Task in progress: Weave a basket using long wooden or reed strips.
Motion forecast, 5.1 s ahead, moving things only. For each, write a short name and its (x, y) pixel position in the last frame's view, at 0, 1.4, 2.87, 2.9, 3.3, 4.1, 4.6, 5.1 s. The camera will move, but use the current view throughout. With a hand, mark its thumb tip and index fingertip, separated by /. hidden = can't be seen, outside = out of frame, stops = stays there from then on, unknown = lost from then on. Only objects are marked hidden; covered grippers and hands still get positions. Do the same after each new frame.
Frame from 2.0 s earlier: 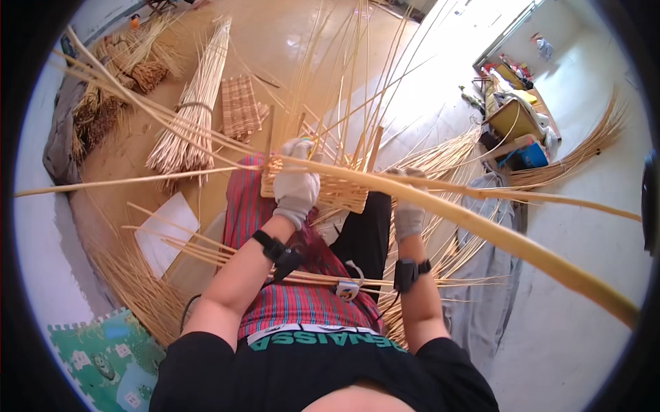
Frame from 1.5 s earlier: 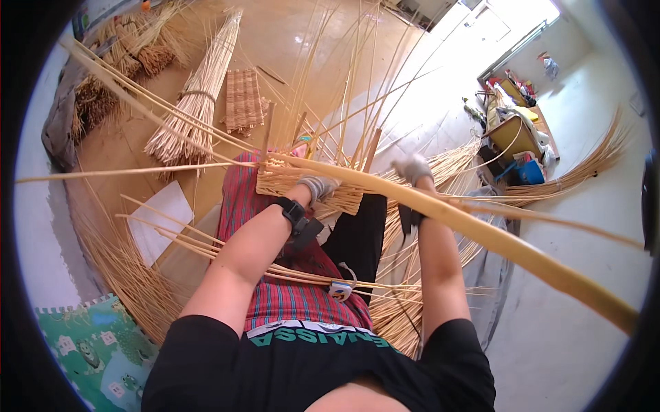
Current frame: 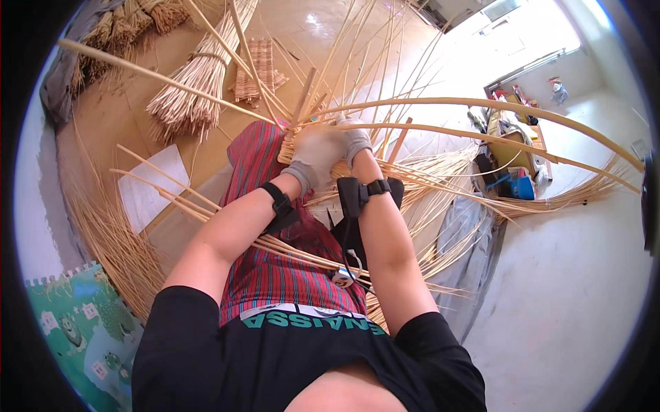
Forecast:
woven reed basket: (328, 157) (341, 155) (330, 167) (329, 166) (328, 166) (338, 168) (328, 170) (342, 160)
left hand: (331, 170)/(342, 148) (297, 160)/(320, 135) (304, 152)/(291, 132) (303, 150)/(290, 132) (299, 146)/(289, 130) (322, 168)/(319, 152) (341, 150)/(331, 164) (298, 169)/(289, 159)
right hand: (334, 119)/(334, 126) (289, 216)/(291, 204) (343, 126)/(345, 113) (338, 111)/(340, 95) (327, 98)/(353, 74) (402, 182)/(403, 183) (377, 109)/(397, 87) (351, 167)/(360, 155)

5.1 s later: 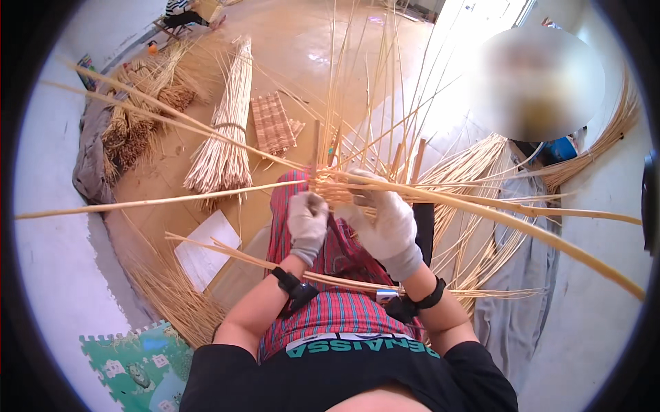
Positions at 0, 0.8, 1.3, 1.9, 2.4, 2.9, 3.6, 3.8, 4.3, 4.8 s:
woven reed basket: (356, 187) (361, 194) (360, 197) (366, 198) (354, 197) (369, 194) (361, 197) stops
small tape measure: (387, 296) (387, 296) (387, 296) (387, 296) (387, 296) (387, 296) (385, 301) (384, 303) (369, 270) (439, 190)
left hand: (327, 204)/(316, 197) (325, 195)/(320, 182) (347, 175)/(348, 178) (359, 175)/(350, 186) (395, 184)/(382, 183) (357, 204)/(367, 173) (348, 259)/(350, 247) (347, 250)/(348, 243) (363, 259)/(360, 257) (295, 167)/(296, 157)
right hand: (354, 194)/(361, 180) (406, 187)/(409, 186) (366, 129)/(368, 118) (410, 181)/(409, 173) (403, 128)/(408, 104) (375, 212)/(395, 171) (379, 307)/(371, 303) (391, 306)/(377, 299) (366, 268)/(364, 235) (429, 188)/(436, 191)

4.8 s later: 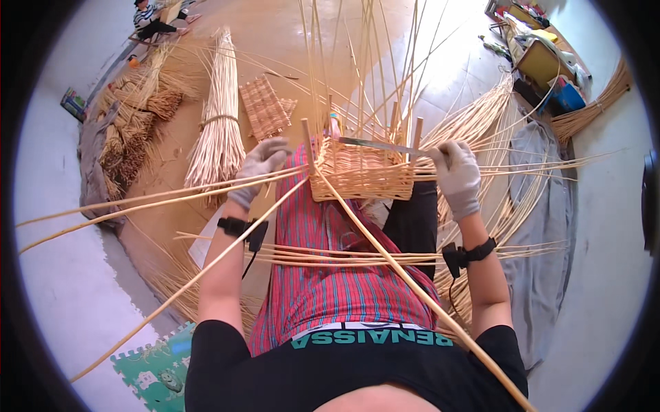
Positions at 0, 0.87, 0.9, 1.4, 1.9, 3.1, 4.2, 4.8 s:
small tape measure: (441, 154) (436, 124) (436, 124) (408, 266) stops
left hand: (285, 151)/(285, 140) (295, 127)/(302, 119) (296, 127)/(302, 119) (370, 227)/(367, 223) (411, 186)/(403, 143) (412, 181)/(415, 148) (430, 167)/(433, 140) (295, 173)/(297, 164)
right hand: (430, 153)/(439, 156) (429, 123)/(431, 118) (429, 123)/(431, 118) (418, 207)/(417, 196) (452, 169)/(458, 163) (422, 202)/(421, 199) (403, 157)/(409, 149) (261, 196)/(258, 178)

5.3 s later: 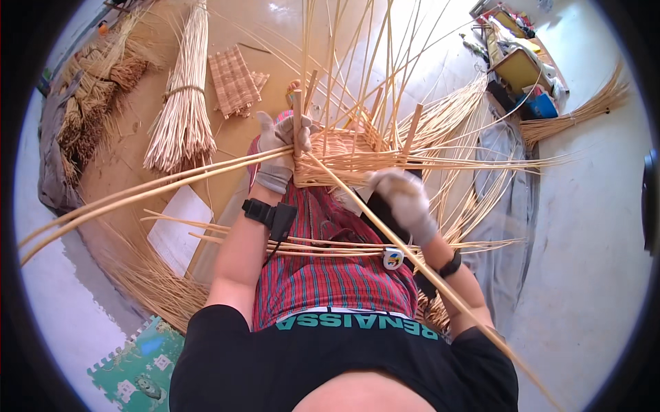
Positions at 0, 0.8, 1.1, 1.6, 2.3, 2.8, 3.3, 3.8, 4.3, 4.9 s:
left hand: (255, 114)/(307, 123) (318, 154)/(306, 147) (310, 152)/(298, 150) (316, 147)/(298, 148) (357, 153)/(344, 161) (352, 154)/(343, 155) (298, 180)/(292, 156) (288, 188)/(284, 170) (290, 182)/(282, 175) (323, 160)/(331, 141)
right hand: (375, 187)/(372, 183) (350, 114)/(350, 94) (369, 105)/(381, 81) (383, 150)/(378, 144) (394, 112)/(398, 98) (398, 183)/(388, 180) (314, 98)/(348, 98) (304, 78)/(295, 117) (350, 136)/(330, 144) (370, 151)/(375, 148)

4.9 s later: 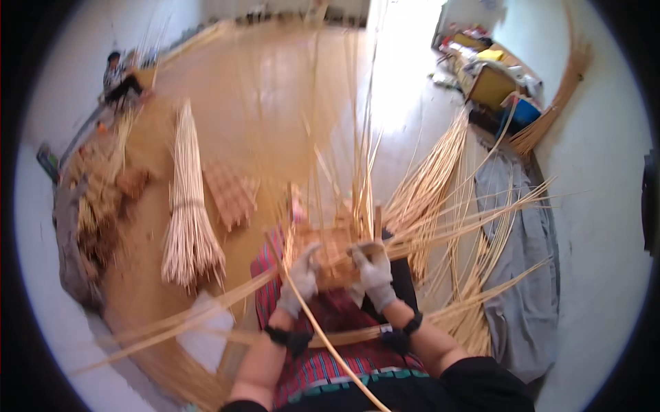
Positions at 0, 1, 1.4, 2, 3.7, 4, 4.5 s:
left hand: (314, 266)/(318, 246) (353, 234)/(352, 233) (378, 247)/(375, 244) (302, 276)/(293, 263) (309, 272)/(293, 265) (308, 267)/(297, 265) (313, 267)/(290, 252)
right hand: (354, 249)/(358, 245) (420, 218)/(421, 216) (409, 222)/(416, 201) (261, 303)/(252, 285) (355, 250)/(356, 243) (288, 218)/(278, 182) (384, 242)/(379, 236)

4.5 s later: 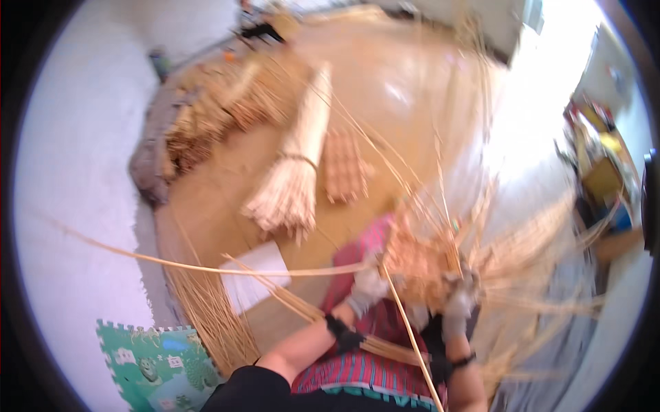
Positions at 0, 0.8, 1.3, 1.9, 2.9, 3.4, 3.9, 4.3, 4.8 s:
woven reed basket: (423, 268) (428, 264) (428, 264) (431, 281) (423, 277) (427, 275) (430, 276) (424, 276) (424, 274)
left hand: (399, 273)/(386, 249) (363, 303)/(378, 329) (386, 313)/(391, 306) (437, 265)/(431, 274) (386, 273)/(380, 262) (411, 264)/(412, 264) (424, 259)/(413, 264) (442, 258)/(439, 251) (450, 271)/(445, 263)
right hand: (468, 280)/(465, 273) (393, 352)/(394, 359) (423, 299)/(418, 296) (463, 215)/(477, 193) (456, 270)/(460, 269) (445, 252)/(455, 237) (480, 272)/(478, 266) (510, 284)/(511, 285) (526, 242)/(527, 237)

